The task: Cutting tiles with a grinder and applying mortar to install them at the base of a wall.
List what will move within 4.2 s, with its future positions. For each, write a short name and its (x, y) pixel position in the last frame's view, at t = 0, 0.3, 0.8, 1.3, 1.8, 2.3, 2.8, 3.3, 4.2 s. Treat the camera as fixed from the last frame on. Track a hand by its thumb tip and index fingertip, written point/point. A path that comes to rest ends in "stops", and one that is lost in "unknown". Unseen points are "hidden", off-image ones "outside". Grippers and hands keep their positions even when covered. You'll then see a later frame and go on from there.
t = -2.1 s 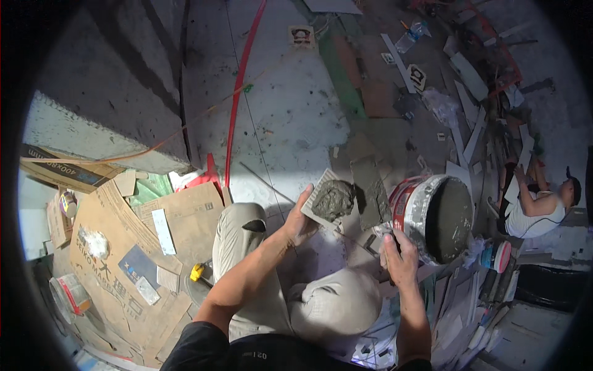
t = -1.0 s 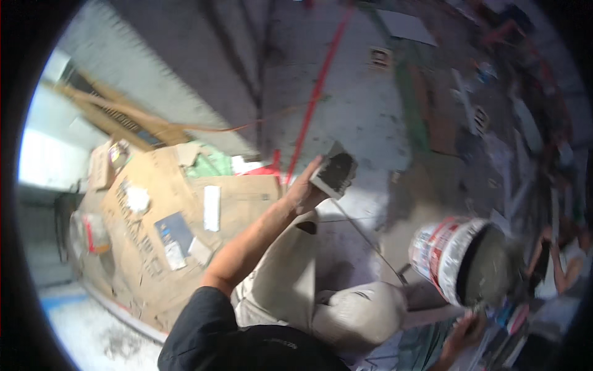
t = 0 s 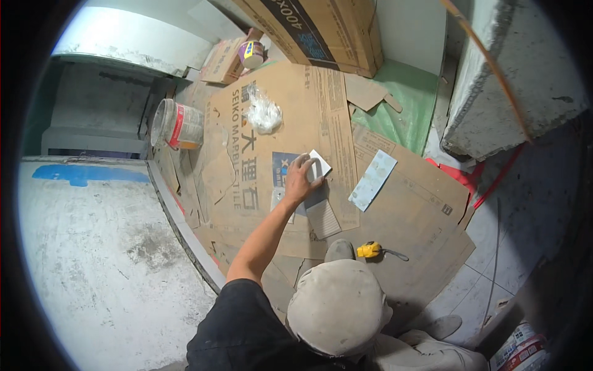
small square tile with ribbed back: (323, 219) (323, 219) (339, 218) (500, 272) (560, 316) (539, 319) (538, 318) (541, 322) (542, 338)
rectangular trowel with wooden handle: (513, 319) (507, 283) (492, 259) (531, 266) hidden hidden hidden hidden hidden
left hand: (323, 180)/(315, 160) (333, 237)/(323, 204) (337, 238)/(334, 200) (475, 287)/(516, 258) (573, 287)/(568, 297) (553, 302)/(549, 301) (551, 300)/(544, 307) (556, 305)/(548, 311) (558, 319)/(548, 327)
right hand: (486, 315)/(494, 311) (491, 303)/(502, 298) (464, 289)/(472, 288) (501, 289)/(504, 285) unknown

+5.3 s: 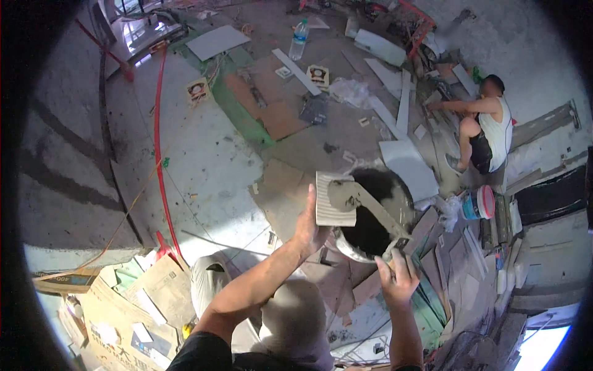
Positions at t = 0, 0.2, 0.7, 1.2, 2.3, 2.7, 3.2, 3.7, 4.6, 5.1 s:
small square tile with ribbed back: (335, 198) (337, 199) (322, 203) (309, 201) (278, 220) (301, 211) (309, 207) (309, 191) (288, 214) (298, 214)
rectangular trowel with wooden handle: (378, 213) (384, 208) (357, 230) (381, 249) (385, 248) (400, 221) (352, 219) (346, 233) (378, 259) (344, 272)
left hand: (310, 189)/(333, 191) (311, 186)/(333, 190) (296, 189)/(321, 190) (283, 191)/(310, 190) (255, 213)/(283, 209) (276, 211)/(303, 202) (286, 219)/(308, 194) (306, 207)/(308, 178) (264, 214)/(286, 200) (291, 233)/(287, 195)
right hand: (378, 261)/(391, 252) (381, 259)/(394, 250) (386, 258)/(383, 271) (385, 282)/(393, 279) (407, 253)/(423, 260) (409, 282)/(412, 280) (356, 271)/(368, 257) (353, 274)/(363, 265) (378, 294)/(383, 289) (371, 321)/(368, 313)

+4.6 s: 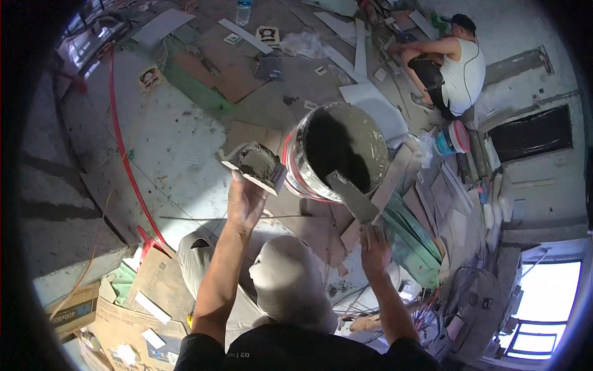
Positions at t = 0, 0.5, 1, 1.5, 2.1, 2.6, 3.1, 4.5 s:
small square tile with ribbed back: (254, 167) (262, 163) (246, 161) (253, 170) (238, 194) (193, 223) (220, 198) (244, 179)
rectangular trowel with wooden handle: (356, 199) (320, 216) (311, 228) (311, 197) (373, 153) (341, 145) (334, 151) (394, 183)
left hand: (229, 172)/(250, 155) (259, 182)/(248, 148) (236, 183)/(238, 151) (228, 183)/(249, 158) (210, 190)/(237, 178) (174, 221)/(192, 205) (198, 191)/(223, 180) (213, 178)/(249, 164)
right hand: (364, 235)/(368, 229) (361, 261)/(357, 253) (366, 254)/(362, 246) (359, 238)/(358, 226) (388, 182)/(398, 177) (335, 156)/(338, 158) (336, 157)/(348, 168) (388, 206)/(395, 193)

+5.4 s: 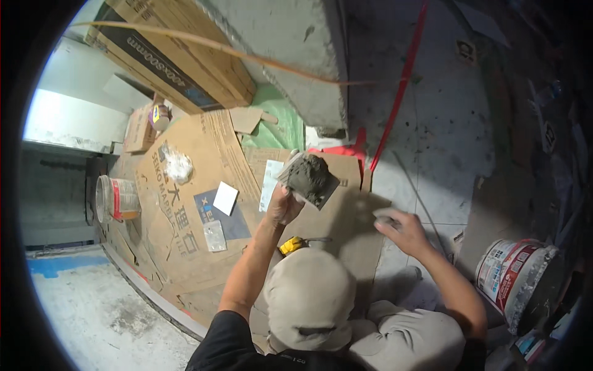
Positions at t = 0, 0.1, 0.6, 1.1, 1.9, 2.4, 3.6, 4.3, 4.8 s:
small square tile with ribbed back: (309, 179) (309, 173) (324, 162) (338, 149) (328, 138) (326, 136) (326, 135) (328, 137) (334, 139)
rectangular trowel with wooden handle: (528, 352) (525, 352) (512, 353) (512, 353) hidden hidden hidden hidden hidden
left hand: (289, 188)/(300, 153) (292, 182)/(301, 152) (314, 175)/(308, 142) (321, 153)/(318, 142) (315, 143)/(308, 149) (316, 136)/(312, 144) (316, 138)/(313, 142) (315, 136)/(313, 139) (319, 140)/(318, 142)
right hand: (380, 225)/(379, 215) (353, 207)/(351, 199) (350, 163)/(342, 161) (352, 148)/(348, 149) (333, 146)/(334, 149) (329, 140)/(334, 147) (333, 136)/(333, 145) (331, 136)/(334, 144) (344, 140)/(341, 146)

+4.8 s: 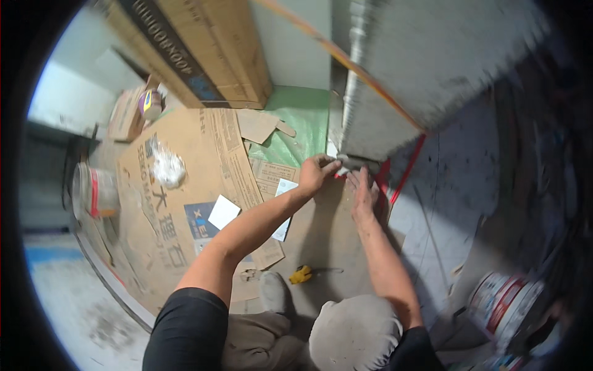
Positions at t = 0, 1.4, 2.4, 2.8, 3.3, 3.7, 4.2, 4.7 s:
rectangular trowel with wooden handle: hidden outside (386, 298) (306, 147) (327, 133) (306, 139) (315, 147) (316, 150)
left hand: (339, 162)/(335, 163) (313, 170)/(313, 167) (255, 198)/(252, 190) (298, 278)/(294, 267) (292, 274)/(290, 266) stops
right hand: (366, 167)/(358, 170) outside/(503, 370) (467, 333)/(478, 320) (331, 133)/(327, 123) (331, 108)/(335, 106) (325, 137)/(335, 125) (317, 145)/(334, 133) (323, 152)/(336, 141)

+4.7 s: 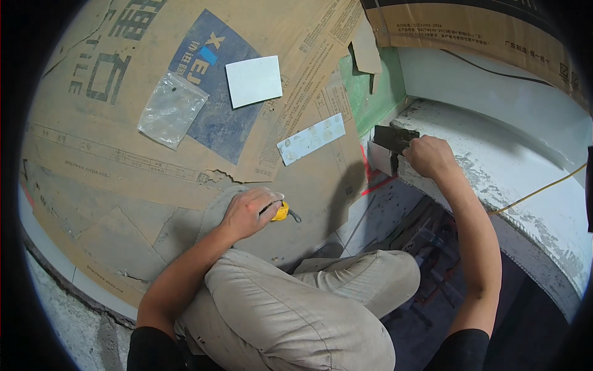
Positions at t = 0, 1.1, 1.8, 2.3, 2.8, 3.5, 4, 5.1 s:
small white square tile with ribbed back: (254, 82) (254, 82) (254, 85) (307, 125) (304, 131) (344, 193) (416, 235) (400, 271)
rectangular trowel with wooden handle: (397, 140) (424, 122) (391, 140) (380, 146) (345, 159) (365, 220) (415, 300) (366, 313)
left hand: (277, 206)/(278, 199) (278, 210)/(278, 201) (252, 108)/(263, 70) (294, 114)/(322, 110) (294, 112)/(320, 115) (378, 199)/(356, 193) (437, 249)/(423, 245) (419, 276)/(408, 278)
right hand: (406, 153)/(417, 158) (433, 150)/(440, 155) (428, 192)/(411, 187) (419, 204)/(399, 193) (384, 202)/(373, 198) (368, 242)/(356, 245) (402, 321)/(395, 317) (365, 316)/(357, 320)

